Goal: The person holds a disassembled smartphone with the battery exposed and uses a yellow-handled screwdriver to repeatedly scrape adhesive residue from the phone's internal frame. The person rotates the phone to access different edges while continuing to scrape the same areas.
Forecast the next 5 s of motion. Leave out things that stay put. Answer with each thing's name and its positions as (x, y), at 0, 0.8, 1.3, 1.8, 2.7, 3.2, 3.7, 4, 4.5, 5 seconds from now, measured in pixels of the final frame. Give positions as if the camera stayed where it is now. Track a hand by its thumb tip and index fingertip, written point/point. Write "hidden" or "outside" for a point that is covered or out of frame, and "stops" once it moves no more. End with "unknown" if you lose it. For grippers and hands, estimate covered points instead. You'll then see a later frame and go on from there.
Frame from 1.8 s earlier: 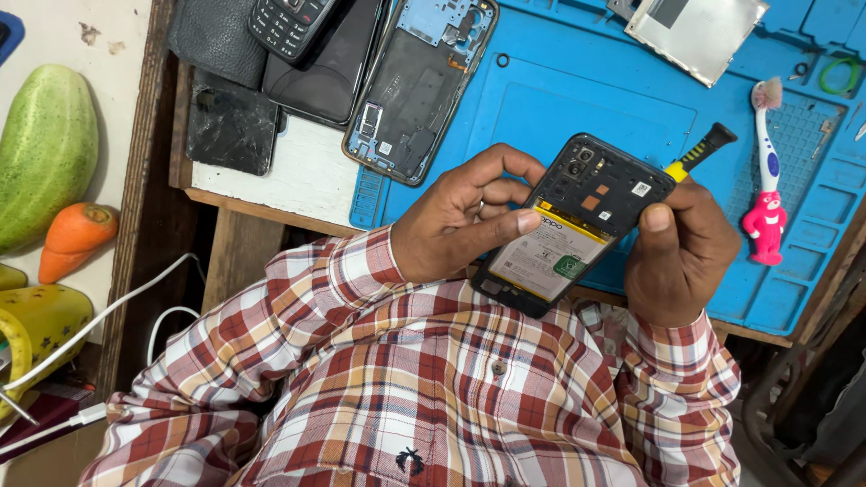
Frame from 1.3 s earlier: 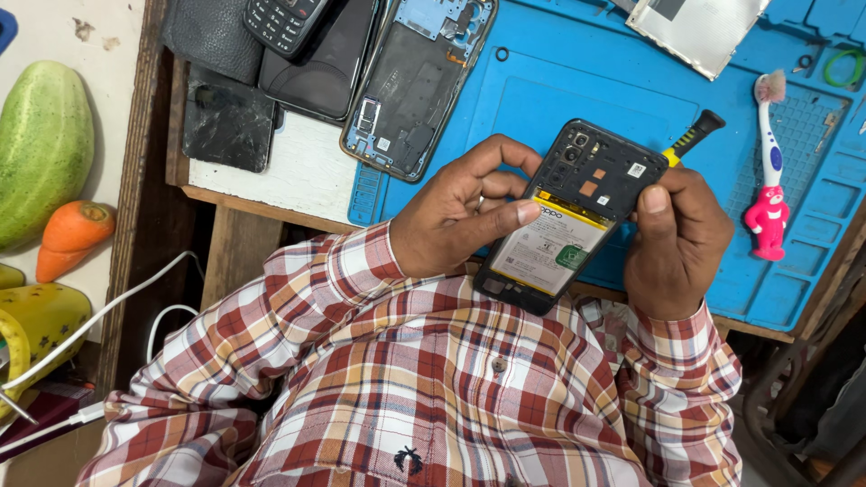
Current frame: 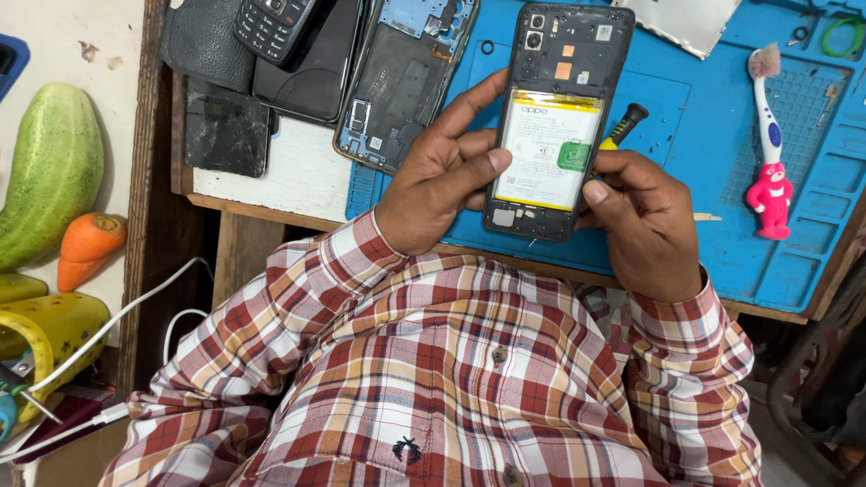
black Oppo smartphone with exposed battery: (556, 124) (545, 119) (558, 120) (578, 109) (579, 121) (548, 127) (506, 132) (501, 127) (516, 136) (514, 133)
yellow and black screwdriver: (608, 145) (608, 145) (608, 145) (608, 145) (608, 145) (608, 145) (703, 207) (575, 255) (590, 241) (613, 244)
left hand: (504, 151)/(505, 68) (488, 138)/(500, 69) (495, 145)/(508, 69) (511, 154)/(537, 94) (524, 184)/(538, 117) (513, 154)/(520, 118) (499, 139)/(498, 81) (508, 147)/(489, 67) (527, 167)/(503, 81) (518, 152)/(501, 81)
right hand: (595, 185)/(578, 161) (560, 211)/(559, 160) (575, 196)/(565, 175) (605, 174)/(585, 150) (605, 170)/(582, 143) (589, 177)/(572, 148) (673, 188)/(793, 132) (568, 234)/(583, 232) (585, 220)/(602, 216) (600, 215)/(620, 209)

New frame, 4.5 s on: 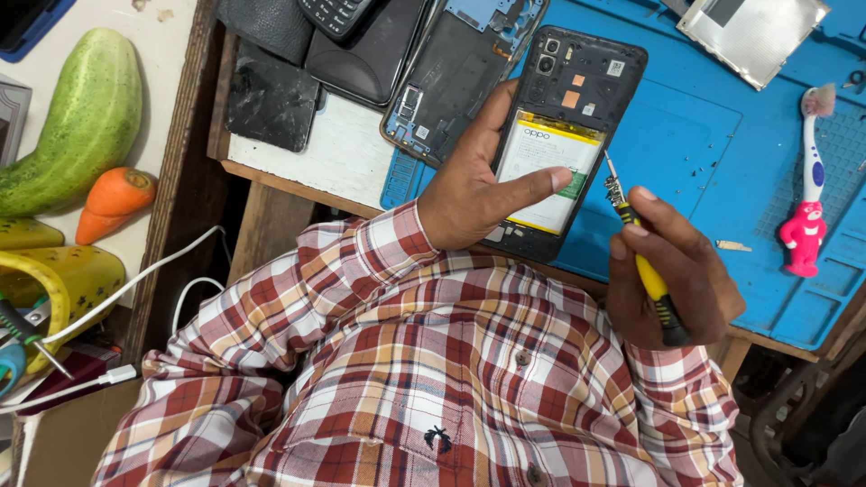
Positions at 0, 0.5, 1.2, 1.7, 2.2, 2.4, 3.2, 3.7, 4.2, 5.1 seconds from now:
black Oppo smartphone with exposed battery: (558, 143) (556, 141) (541, 147) (546, 150) (552, 160) (546, 156) (535, 156) (534, 145) (552, 155) (541, 135)
yellow and black screwdriver: (643, 257) (669, 263) (697, 264) (719, 256) (680, 262) (664, 258) (772, 243) (737, 241) (696, 258) (674, 276)
left hand: (565, 176)/(550, 86) (558, 159)/(549, 87) (541, 154)/(542, 79) (545, 160)/(546, 84) (551, 177)/(554, 95) (548, 166)/(552, 93) (548, 164)/(551, 82) (538, 149)/(540, 59) (553, 166)/(547, 63) (543, 147)/(524, 48)
right hand: (616, 235)/(635, 233) (632, 233)/(654, 229) (632, 232)/(641, 227) (645, 231)/(662, 224) (623, 219)/(646, 216) (608, 215)/(625, 215) (737, 238)/(681, 218) (679, 206)/(684, 189) (631, 212)/(641, 197) (614, 231)/(616, 223)

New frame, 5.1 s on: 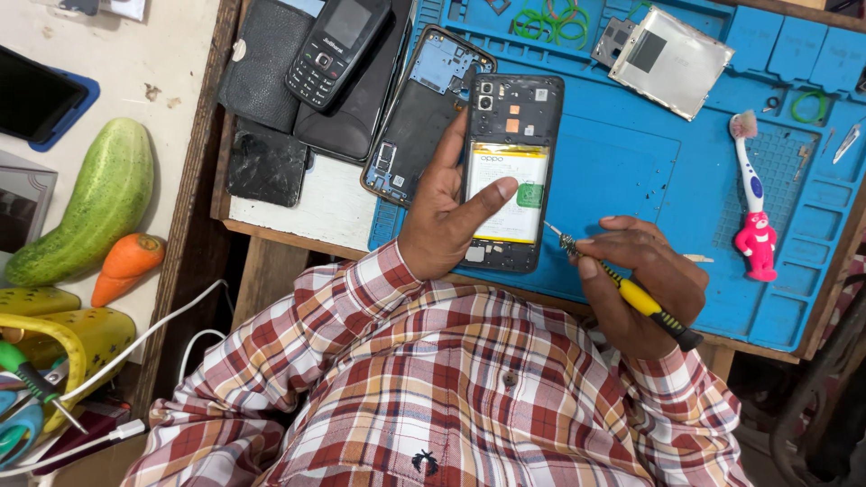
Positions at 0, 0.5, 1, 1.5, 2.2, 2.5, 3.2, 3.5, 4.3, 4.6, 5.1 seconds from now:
black Oppo smartphone with exposed battery: (509, 173) (497, 161) (493, 156) (493, 157) (500, 162) (494, 155) (501, 161) (506, 168) (534, 202) (539, 212) (537, 212)
yellow and black screwdriver: (624, 288) (614, 299) (593, 308) (587, 323) (586, 315) (584, 325) (584, 322) (582, 311) (600, 282) (613, 271) (620, 268)
left hand: (511, 184)/(486, 101) (500, 173)/(472, 95) (495, 170)/(468, 92) (496, 170)/(469, 93) (503, 176)/(475, 93) (498, 170)/(468, 90) (504, 177)/(472, 94) (506, 180)/(478, 97) (527, 221)/(511, 128) (531, 234)/(519, 135) (529, 233)/(519, 135)
right hand: (586, 254)/(587, 247) (577, 262)/(582, 260) (561, 262)/(567, 260) (560, 273)/(563, 274) (562, 265)/(565, 265) (560, 276)/(561, 281) (561, 271)/(563, 273) (560, 260)/(565, 260) (588, 237)/(592, 235) (600, 223)/(606, 219) (601, 222)/(607, 218)

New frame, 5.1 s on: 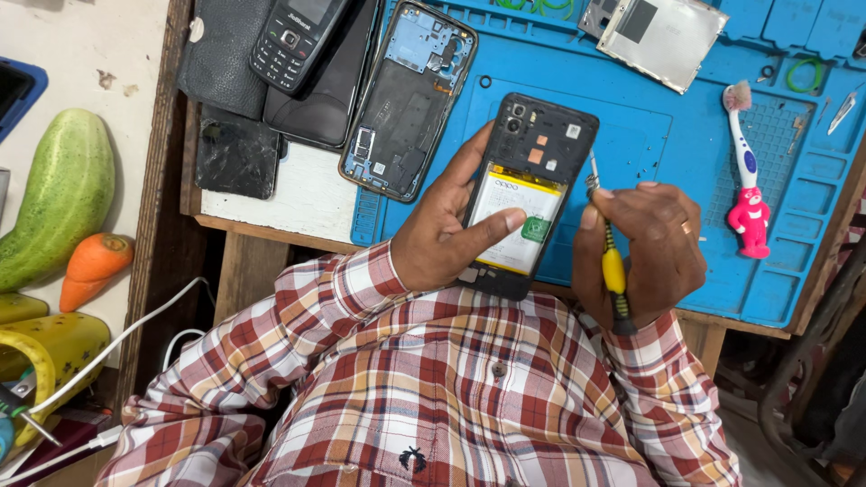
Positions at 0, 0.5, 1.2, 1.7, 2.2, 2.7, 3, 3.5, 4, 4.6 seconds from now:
black Oppo smartphone with exposed battery: (525, 196) (526, 205) (524, 198) (520, 182) (508, 169) (503, 161) (496, 149) stops
yellow and black screwdriver: (610, 252) (620, 243) (629, 259) (621, 278) (601, 285) (594, 287) (598, 302) stops
left hand: (518, 218)/(505, 115) (517, 228)/(510, 126) (516, 216)/(504, 116) (513, 201)/(496, 104) (507, 185)/(480, 92) (499, 171)/(474, 86) (492, 161)/(464, 77) (493, 160)/(461, 73) (494, 160)/(458, 74) (498, 164)/(466, 77)
right hand: (591, 204)/(597, 200) (605, 199)/(612, 195) (601, 213)/(606, 210) (587, 235)/(592, 233) (565, 243)/(570, 239) (565, 240)/(569, 239) (567, 253)/(572, 253) (569, 258)/(573, 259) stops

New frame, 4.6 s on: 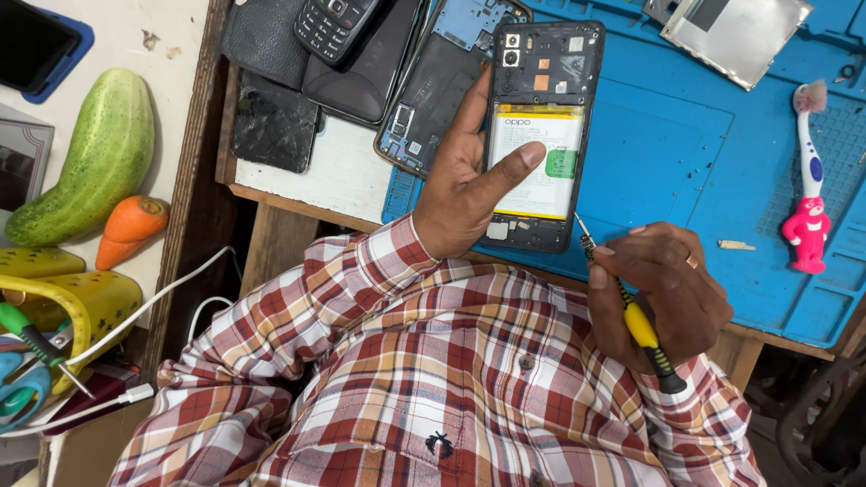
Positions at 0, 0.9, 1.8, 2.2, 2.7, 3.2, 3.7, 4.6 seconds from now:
black Oppo smartphone with exposed battery: (539, 138) (544, 134) (548, 146) (534, 131) (531, 123) (543, 137) (555, 155) (568, 175)
yellow and black screwdriver: (631, 307) (622, 257) (672, 271) (646, 308) (619, 301) (612, 287) (622, 276) (636, 269)
left hand: (538, 152)/(510, 59) (545, 167)/(499, 71) (547, 169)/(509, 73) (535, 148)/(506, 56) (538, 149)/(491, 49) (546, 165)/(508, 60) (556, 174)/(524, 78) (558, 204)/(539, 98)
right hand: (603, 255)/(609, 258) (587, 224)/(597, 210) (642, 221)/(651, 235) (617, 264)/(629, 250) (595, 249)/(596, 241) (593, 235)/(591, 225) (601, 223)/(602, 213) (620, 214)/(624, 206)

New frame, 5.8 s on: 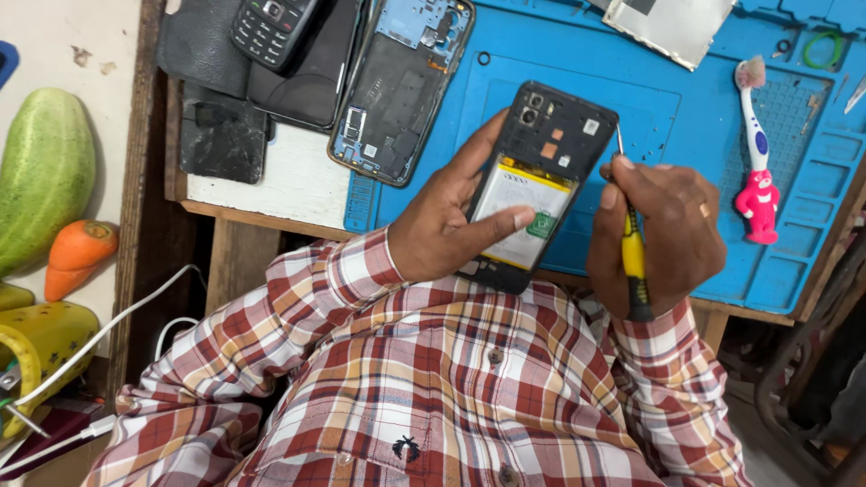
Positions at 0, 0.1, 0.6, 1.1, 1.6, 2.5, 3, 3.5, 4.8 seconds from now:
black Oppo smartphone with exposed battery: (536, 187) (536, 186) (536, 189) (519, 162) (506, 142) (497, 131) (501, 135) (514, 152) (519, 149)
yellow and black screwdriver: (631, 234) (628, 233) (639, 233) (624, 265) (627, 279) (631, 272) (630, 271) (596, 264) (681, 260)
left hand: (525, 216)/(517, 101) (527, 217)/(517, 106) (526, 217)/(519, 103) (516, 185)/(493, 81) (508, 164)/(470, 65) (500, 156)/(462, 61) (501, 157)/(466, 63) (513, 172)/(485, 77) (515, 173)/(498, 73)
right hand: (605, 182)/(613, 165) (610, 183)/(617, 168) (620, 185)/(623, 167) (589, 215)/(582, 205) (575, 242)/(566, 231) (582, 242)/(565, 236) (583, 235)/(569, 225) (570, 219)/(565, 213) (652, 216)/(654, 193)

